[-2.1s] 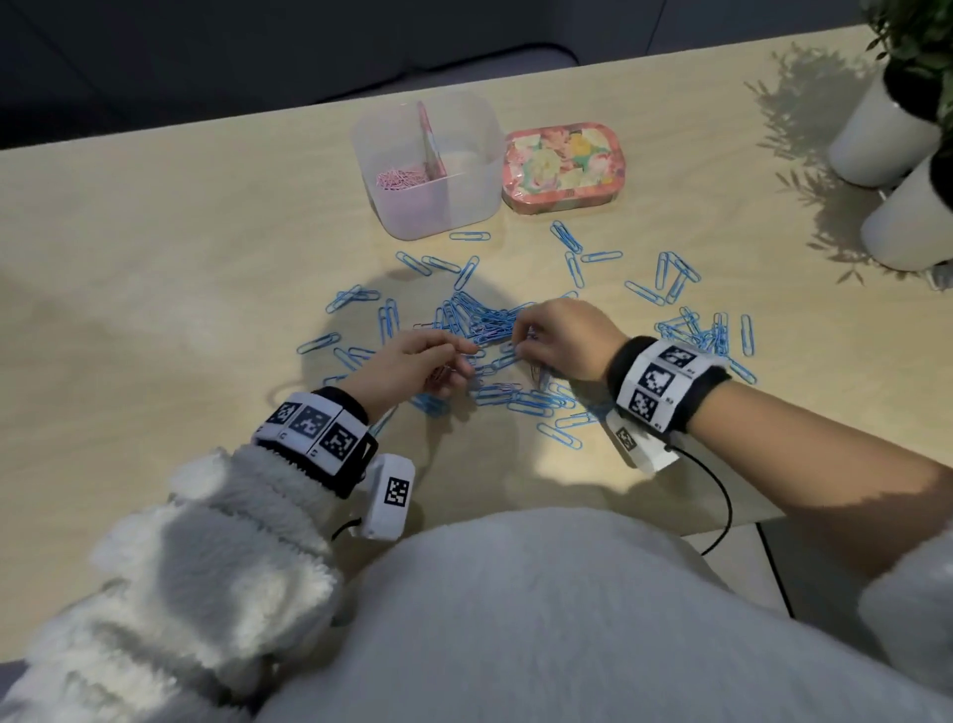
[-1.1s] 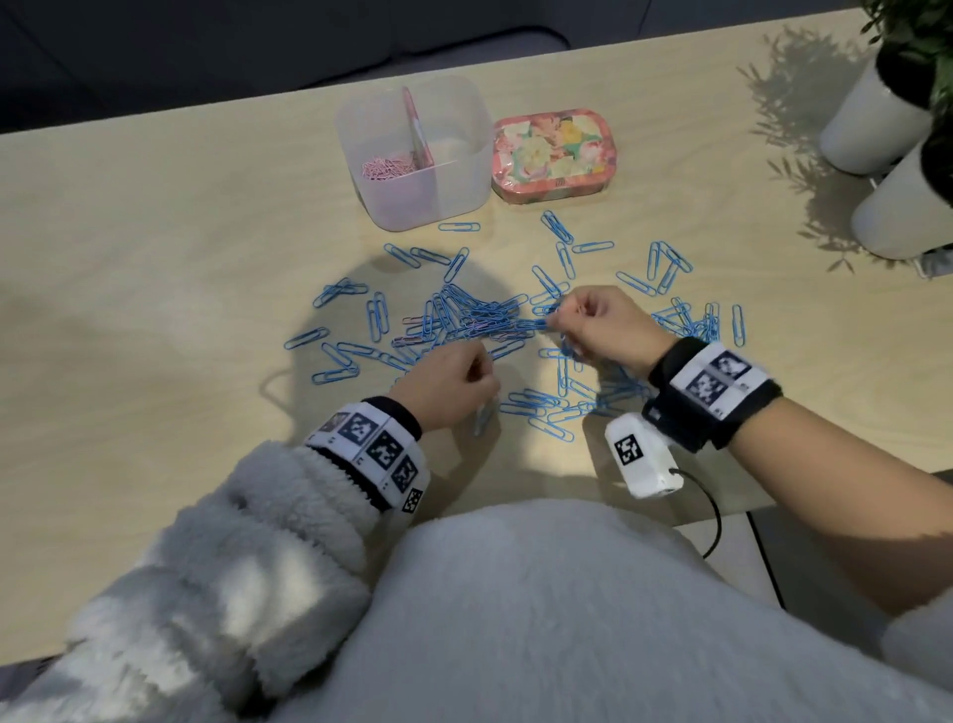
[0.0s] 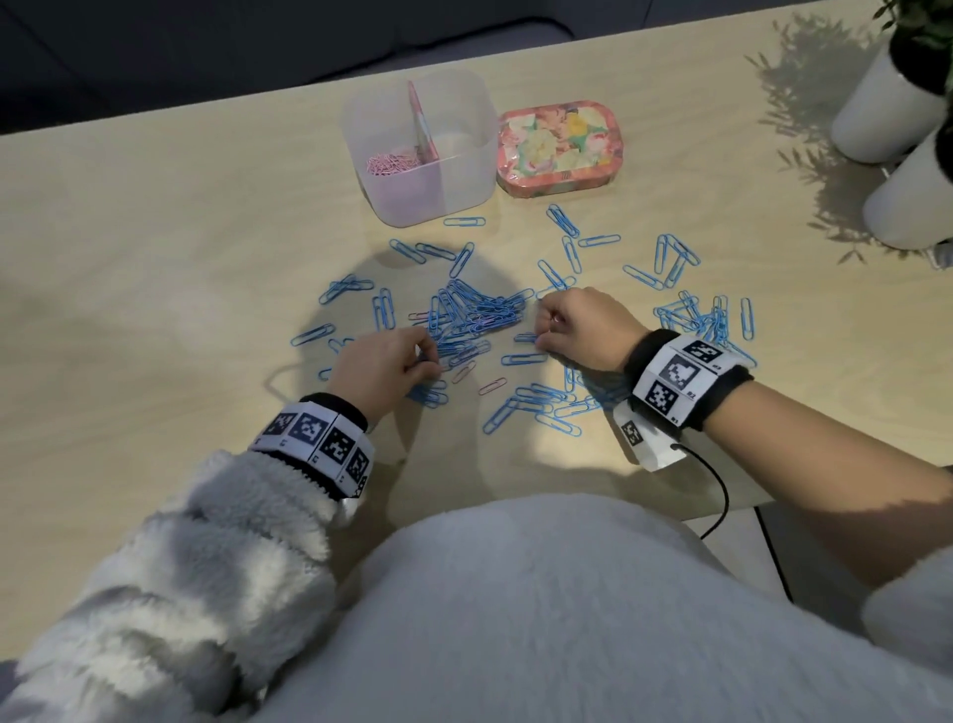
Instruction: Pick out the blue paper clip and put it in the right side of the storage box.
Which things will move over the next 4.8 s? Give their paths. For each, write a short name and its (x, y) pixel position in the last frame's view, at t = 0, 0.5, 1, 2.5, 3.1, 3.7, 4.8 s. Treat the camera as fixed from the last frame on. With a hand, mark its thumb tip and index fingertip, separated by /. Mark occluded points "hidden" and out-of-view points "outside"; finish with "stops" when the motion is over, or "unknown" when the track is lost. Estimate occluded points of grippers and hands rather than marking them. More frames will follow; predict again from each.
bunch of pink paper clips: hidden hidden hidden (412, 340) (467, 304) (470, 314) (591, 266)
left hand: (439, 360)/(432, 360) (474, 361)/(460, 359) (423, 343)/(422, 345) (407, 322)/(435, 307) (467, 276)/(485, 274) (466, 281)/(486, 285) (496, 324)/(492, 319)
right hand: (538, 344)/(548, 342) (533, 332)/(531, 327) (516, 342)/(512, 339) (491, 361)/(492, 362) (451, 326)/(488, 344) (465, 343)/(494, 352) (569, 280)/(596, 297)

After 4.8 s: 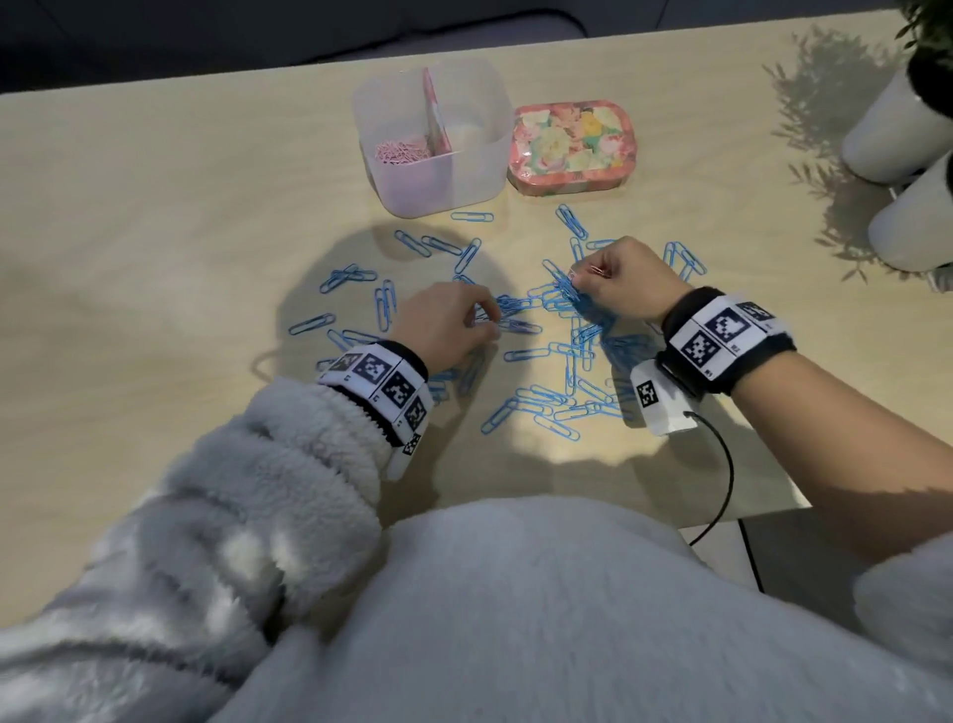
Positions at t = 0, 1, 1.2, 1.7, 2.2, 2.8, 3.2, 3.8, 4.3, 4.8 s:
bunch of pink paper clips: (599, 270) (593, 278) (568, 217) hidden hidden hidden hidden hidden hidden hidden
left hand: (500, 324)/(496, 318) (525, 321)/(525, 312) (522, 326)/(514, 317) (473, 272)/(463, 277) (423, 128)/(417, 138) (424, 335)/(414, 325) (412, 339)/(408, 333) (419, 336)/(415, 326) (418, 319)/(426, 295) (433, 299)/(429, 281)
right hand: (575, 282)/(602, 301) (578, 246)/(571, 261) (536, 188)/(540, 204) (413, 61)/(388, 82) (524, 272)/(500, 276) (504, 336)/(504, 337) (443, 312)/(436, 306) (494, 327)/(481, 317) (500, 326)/(502, 321) (500, 314)/(499, 312)

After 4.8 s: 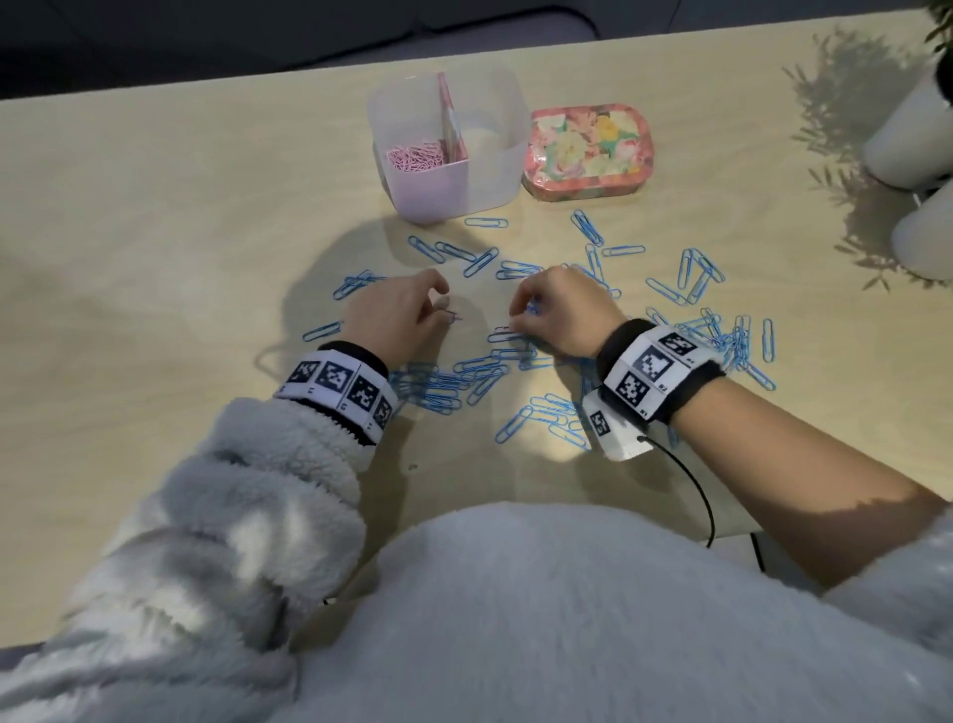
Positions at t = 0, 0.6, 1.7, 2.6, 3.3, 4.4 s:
bunch of blue paper clips: hidden hidden hidden hidden (436, 350) (460, 343)
bunch of blue paper clips: hidden hidden hidden hidden (375, 333) (417, 362)
left hand: (448, 306)/(443, 289) (445, 339)/(451, 333) (436, 144)/(427, 139) (372, 355)/(380, 337) (385, 344)/(380, 313) (436, 401)/(412, 327)
right hand: (515, 322)/(514, 320) (486, 187)/(496, 201) (536, 331)/(561, 321) (491, 261)/(481, 249) (434, 374)/(424, 339) (448, 378)/(448, 290)

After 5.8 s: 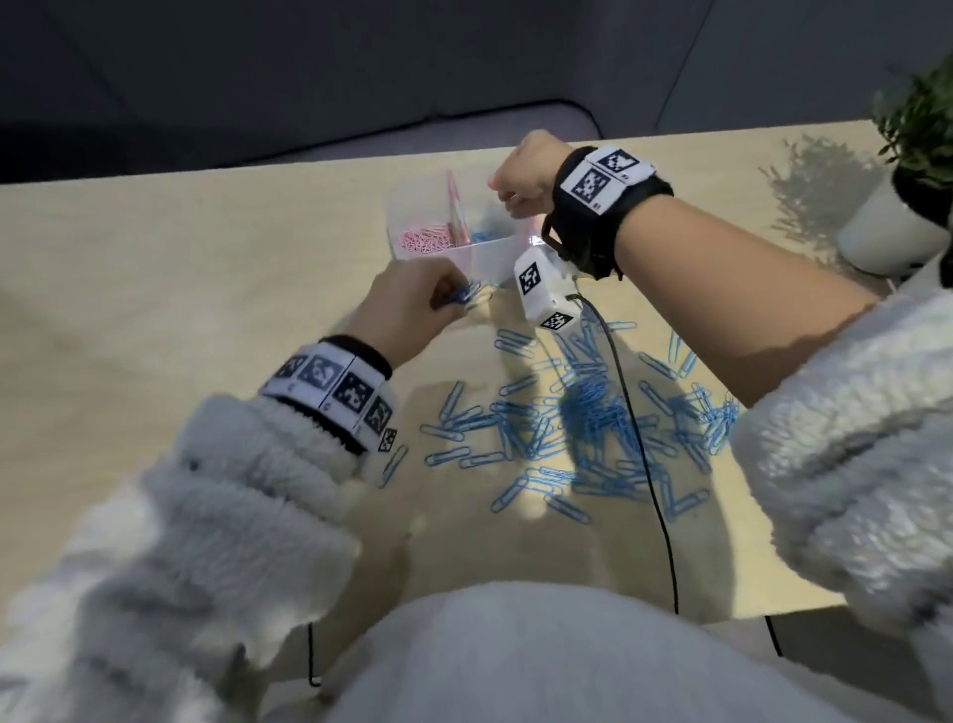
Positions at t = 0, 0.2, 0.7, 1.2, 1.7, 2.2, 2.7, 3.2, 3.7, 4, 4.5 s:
bunch of blue paper clips: (463, 294) (486, 220) hidden hidden hidden hidden hidden hidden hidden hidden hidden
bunch of blue paper clips: hidden hidden hidden (608, 419) (549, 429) (587, 388) (519, 199) hidden hidden hidden hidden
bunch of blue paper clips: hidden hidden hidden hidden (507, 438) (500, 416) (476, 394) (498, 187) hidden hidden hidden
left hand: (462, 306)/(462, 290) (482, 233)/(477, 220) (496, 252)/(488, 250) (407, 465)/(414, 449) (524, 491)/(499, 426) (487, 419)/(497, 408) (470, 402)/(479, 387) (495, 196)/(500, 185) (504, 281)/(496, 285) (482, 439)/(452, 375) (478, 405)/(475, 387)
right hand: (490, 177)/(492, 180) (541, 175)/(537, 172) (689, 487)/(711, 455) (595, 453)/(614, 412) (554, 446)/(544, 413) (580, 396)/(569, 383) (523, 207)/(516, 201) (588, 208)/(561, 207) (603, 297)/(610, 297) (511, 314)/(524, 305) (510, 410)/(492, 385)

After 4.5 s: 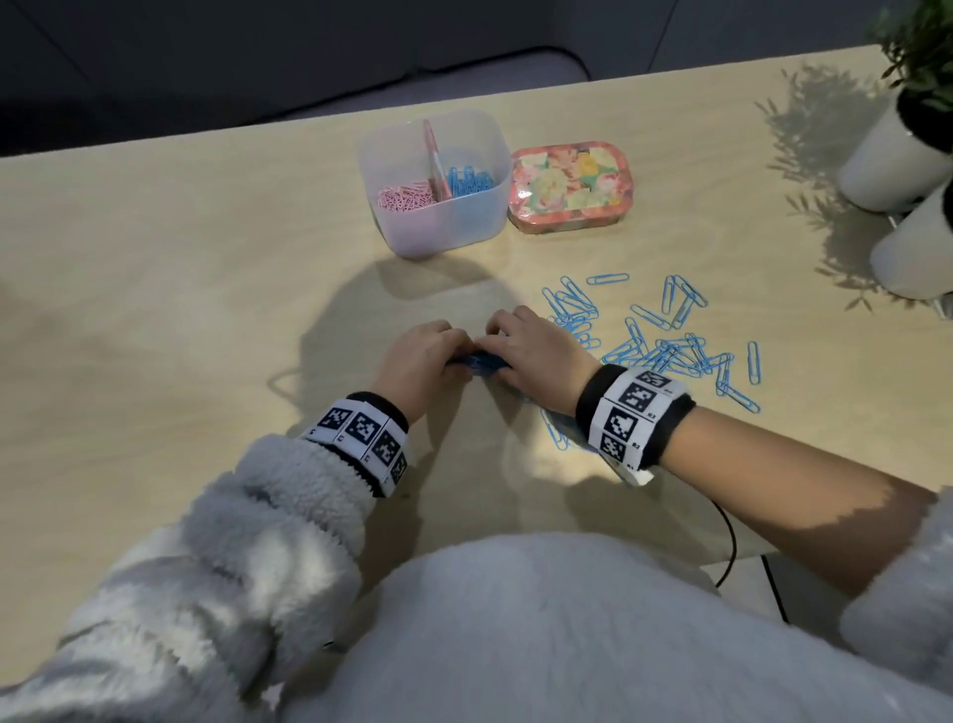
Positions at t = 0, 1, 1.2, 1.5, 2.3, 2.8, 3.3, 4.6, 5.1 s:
bunch of blue paper clips: (482, 361) (502, 145) (473, 165) hidden hidden hidden hidden hidden hidden
bunch of blue paper clips: hidden hidden hidden hidden (538, 355) (526, 366) (511, 355) (482, 169) hidden
left hand: (469, 366)/(466, 349) (452, 393)/(461, 370) (465, 350)/(463, 342) (473, 217)/(477, 212) (439, 376)/(432, 361) (516, 410)/(495, 325) (484, 352)/(490, 343) (472, 153)/(462, 148) (506, 325)/(497, 311)
right hand: (502, 370)/(483, 345) (488, 134)/(489, 121) (481, 120)/(479, 117) (546, 156)/(531, 170) (549, 322)/(544, 311) (532, 410)/(533, 336) (535, 357)/(529, 352) (624, 251)/(611, 260) (697, 378)/(694, 358)

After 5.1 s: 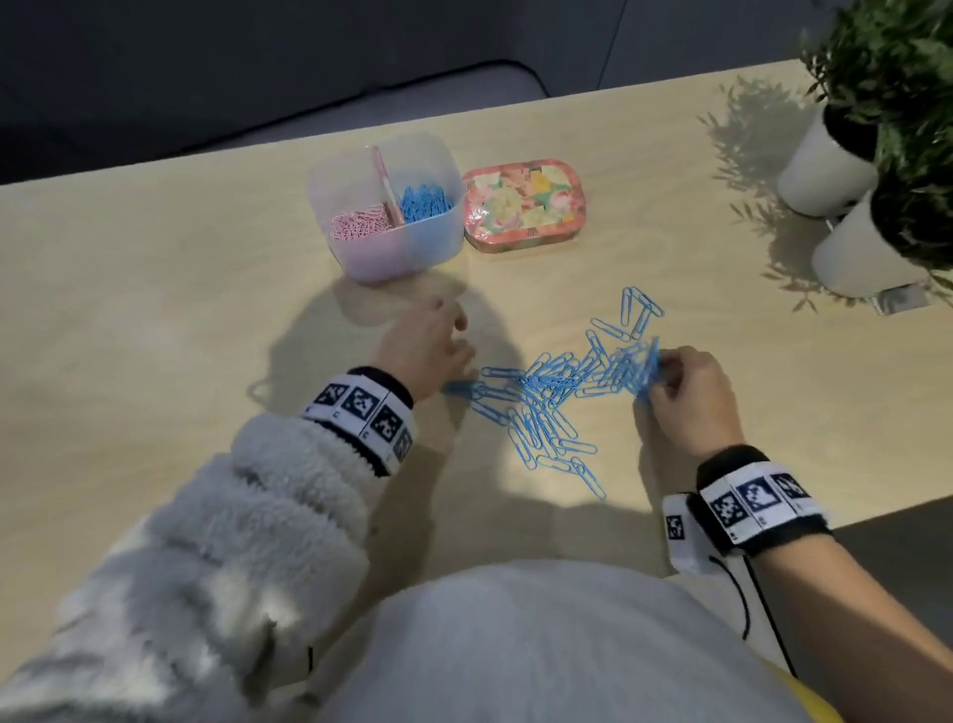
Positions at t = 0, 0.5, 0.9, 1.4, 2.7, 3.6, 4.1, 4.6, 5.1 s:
bunch of blue paper clips: hidden (559, 371) (526, 364) (525, 336) hidden hidden hidden hidden hidden
bunch of blue paper clips: (479, 391) (492, 387) (496, 370) (494, 372) (435, 200) (435, 197) hidden hidden hidden
bunch of blue paper clips: hidden hidden hidden hidden hidden (519, 400) (495, 388) (497, 381) (475, 375)
bunch of blue paper clips: hidden hidden hidden hidden hidden hidden (537, 393) (529, 385) (532, 351)
left hand: (469, 348)/(459, 334) (492, 420)/(489, 365) (485, 379)/(490, 365) (484, 371)/(485, 362) (432, 172)/(423, 179) (439, 202)/(442, 192) (501, 448)/(478, 343) (492, 396)/(501, 364) (463, 381)/(471, 366)
right hand: (660, 388)/(656, 367) (609, 314)/(617, 302) (521, 371)/(510, 349) (517, 338)/(517, 334) (509, 207)/(492, 216) (570, 477)/(571, 371) (545, 425)/(566, 360) (526, 395)/(513, 370) (545, 359)/(559, 355)

